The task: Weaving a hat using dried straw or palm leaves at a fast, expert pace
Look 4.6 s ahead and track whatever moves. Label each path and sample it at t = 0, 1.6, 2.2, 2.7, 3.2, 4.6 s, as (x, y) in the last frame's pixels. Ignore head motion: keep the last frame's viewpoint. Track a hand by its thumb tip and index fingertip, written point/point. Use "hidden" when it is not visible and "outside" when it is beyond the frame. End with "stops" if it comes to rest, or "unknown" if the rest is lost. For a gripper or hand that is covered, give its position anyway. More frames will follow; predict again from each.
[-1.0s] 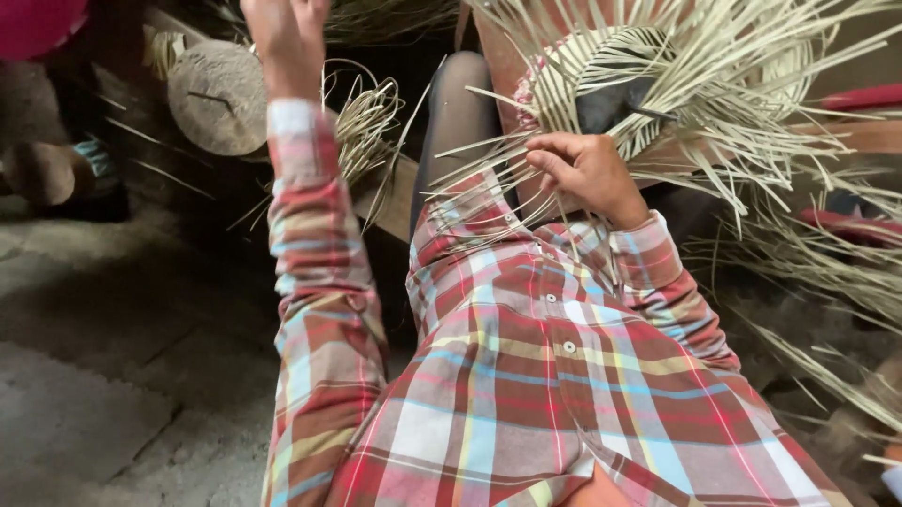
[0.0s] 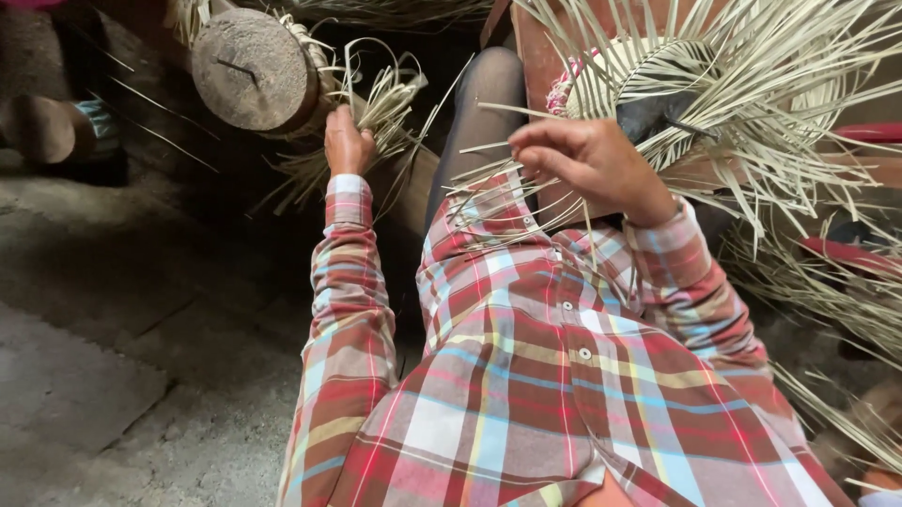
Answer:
single dried straw strand: hidden hidden (618, 150) (609, 136) (585, 136) (553, 134)
left hand: (365, 132)/(353, 112) (393, 95)/(385, 71) (547, 137)/(578, 126) (285, 98)/(299, 112) (266, 42)/(251, 23) (475, 153)/(477, 145)
right hand: (524, 153)/(510, 144) outside/(813, 127) (687, 151)/(676, 154) outside unknown

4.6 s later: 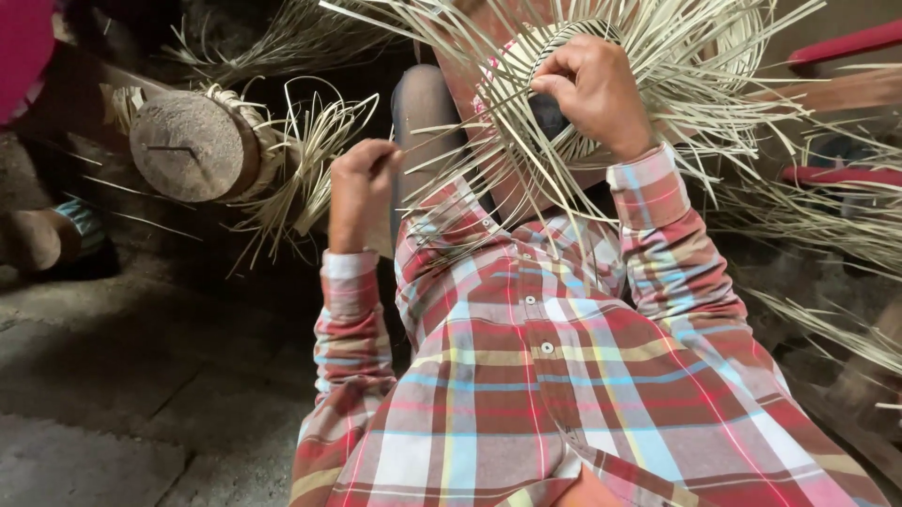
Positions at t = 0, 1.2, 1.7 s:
single dried straw strand: (468, 124) (454, 130) (442, 138)
left hand: (402, 160)/(401, 152) (399, 189)/(400, 183) (371, 201)/(367, 195)
right hand: (538, 82)/(541, 81) (520, 79)/(525, 73) (516, 76)/(520, 70)

